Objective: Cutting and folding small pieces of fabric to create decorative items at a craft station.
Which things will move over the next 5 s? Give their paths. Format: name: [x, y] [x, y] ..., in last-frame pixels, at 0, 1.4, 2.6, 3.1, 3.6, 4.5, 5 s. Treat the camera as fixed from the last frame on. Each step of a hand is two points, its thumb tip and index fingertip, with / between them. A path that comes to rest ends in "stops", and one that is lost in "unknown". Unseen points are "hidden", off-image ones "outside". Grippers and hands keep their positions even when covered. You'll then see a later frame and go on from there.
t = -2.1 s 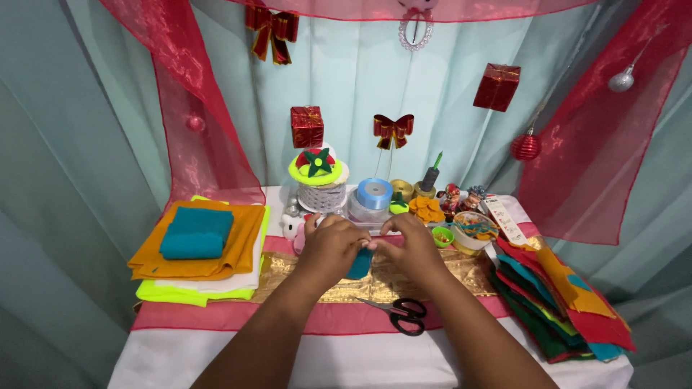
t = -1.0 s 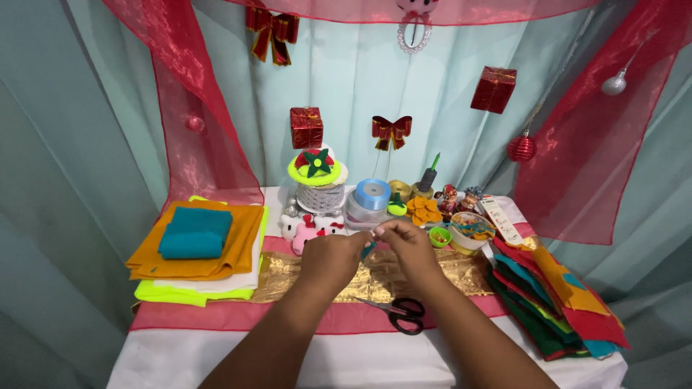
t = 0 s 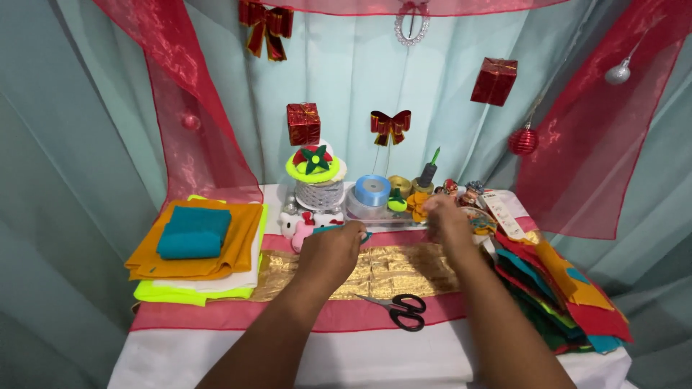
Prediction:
small teal felt piece: [337, 230] [330, 225] [335, 219] [331, 219] stops
needle with white thread: [424, 211] hidden hidden [362, 274] [353, 310] [353, 317] hidden
left hand: [359, 237]/[359, 235] [356, 233]/[357, 231] [362, 228]/[363, 222] [360, 226]/[361, 221] stops
right hand: [435, 207]/[426, 205] [379, 257]/[376, 237] [359, 269]/[352, 264] [353, 308]/[362, 325] [347, 337]/[361, 348] [343, 363]/[366, 368] unknown

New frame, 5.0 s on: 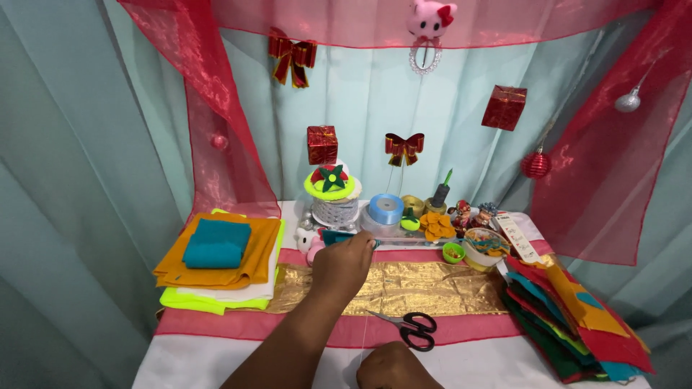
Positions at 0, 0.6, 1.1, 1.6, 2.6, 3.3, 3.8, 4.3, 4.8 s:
small teal felt piece: [341, 238] [339, 240] [328, 243] [327, 234] [374, 260] [375, 265] [376, 262] [376, 256] [376, 262]

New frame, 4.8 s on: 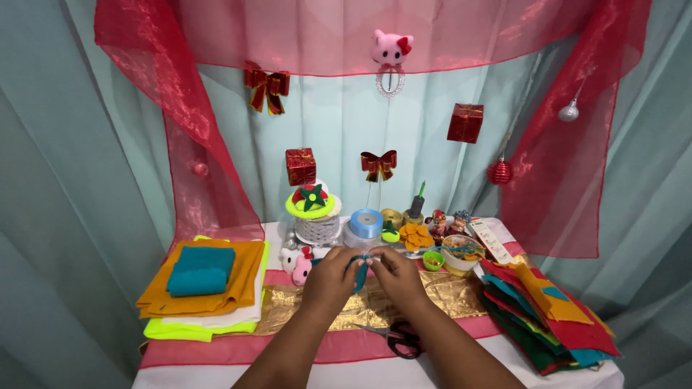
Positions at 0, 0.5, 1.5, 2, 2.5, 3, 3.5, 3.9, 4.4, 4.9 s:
small teal felt piece: [359, 272] [353, 258] [321, 247] [347, 255] [348, 259] [346, 256] [317, 246] [321, 242] stops
needle with white thread: [369, 257] [363, 262] [358, 322] [359, 254] hidden hidden hidden hidden hidden hidden
left hand: [359, 260]/[361, 253] [352, 254]/[353, 249] [341, 249]/[344, 239] [346, 252]/[348, 245] [347, 254]/[350, 247] [348, 255]/[351, 247] [350, 256]/[354, 249] [355, 259]/[354, 255] stops
right hand: [367, 260]/[365, 252] [363, 271]/[363, 263] [366, 317]/[359, 323] [366, 256]/[359, 258] [361, 264]/[357, 259] [362, 264]/[357, 259] [360, 259]/[357, 265] stops

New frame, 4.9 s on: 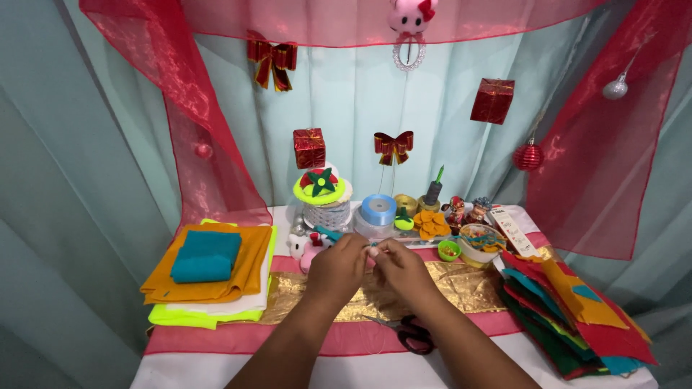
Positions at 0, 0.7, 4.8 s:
right hand: [375, 254]/[370, 256] [377, 253]/[380, 245] unknown

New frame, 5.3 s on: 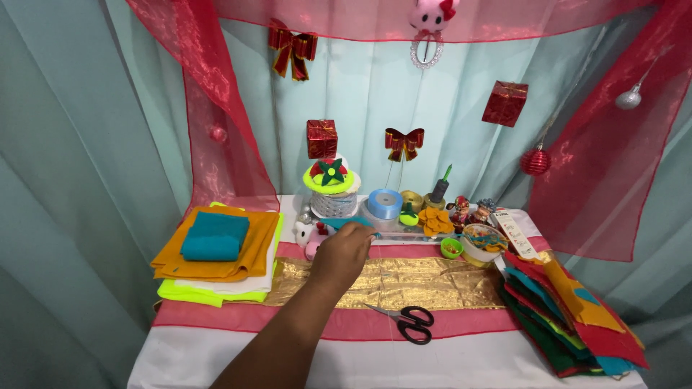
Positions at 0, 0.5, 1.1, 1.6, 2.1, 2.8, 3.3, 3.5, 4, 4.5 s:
small teal felt piece: [348, 223] [336, 231] [363, 247] [349, 240] [372, 254] [374, 252] [350, 237] [341, 236] stops

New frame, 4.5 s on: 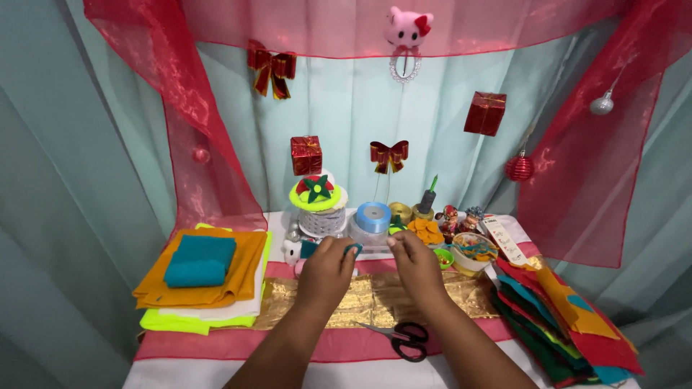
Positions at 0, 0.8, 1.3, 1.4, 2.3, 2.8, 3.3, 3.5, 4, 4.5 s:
needle with white thread: [384, 243] hidden hidden hidden hidden hidden hidden hidden hidden [377, 258]
left hand: [354, 251]/[354, 246] [358, 254]/[359, 250] [358, 255]/[359, 250] [358, 254]/[359, 250] [359, 256]/[360, 252] [361, 261]/[360, 256] [353, 252]/[354, 248] [355, 253]/[355, 248] [362, 256]/[363, 251] [369, 266]/[374, 260]
right hand: [393, 246]/[388, 245] [369, 264]/[364, 261] [369, 263]/[363, 261] [370, 263]/[364, 261] [371, 263]/[364, 262] [372, 263]/[368, 264] [363, 275]/[361, 254] [361, 274]/[361, 256] [373, 257]/[375, 248] [385, 252]/[380, 249]

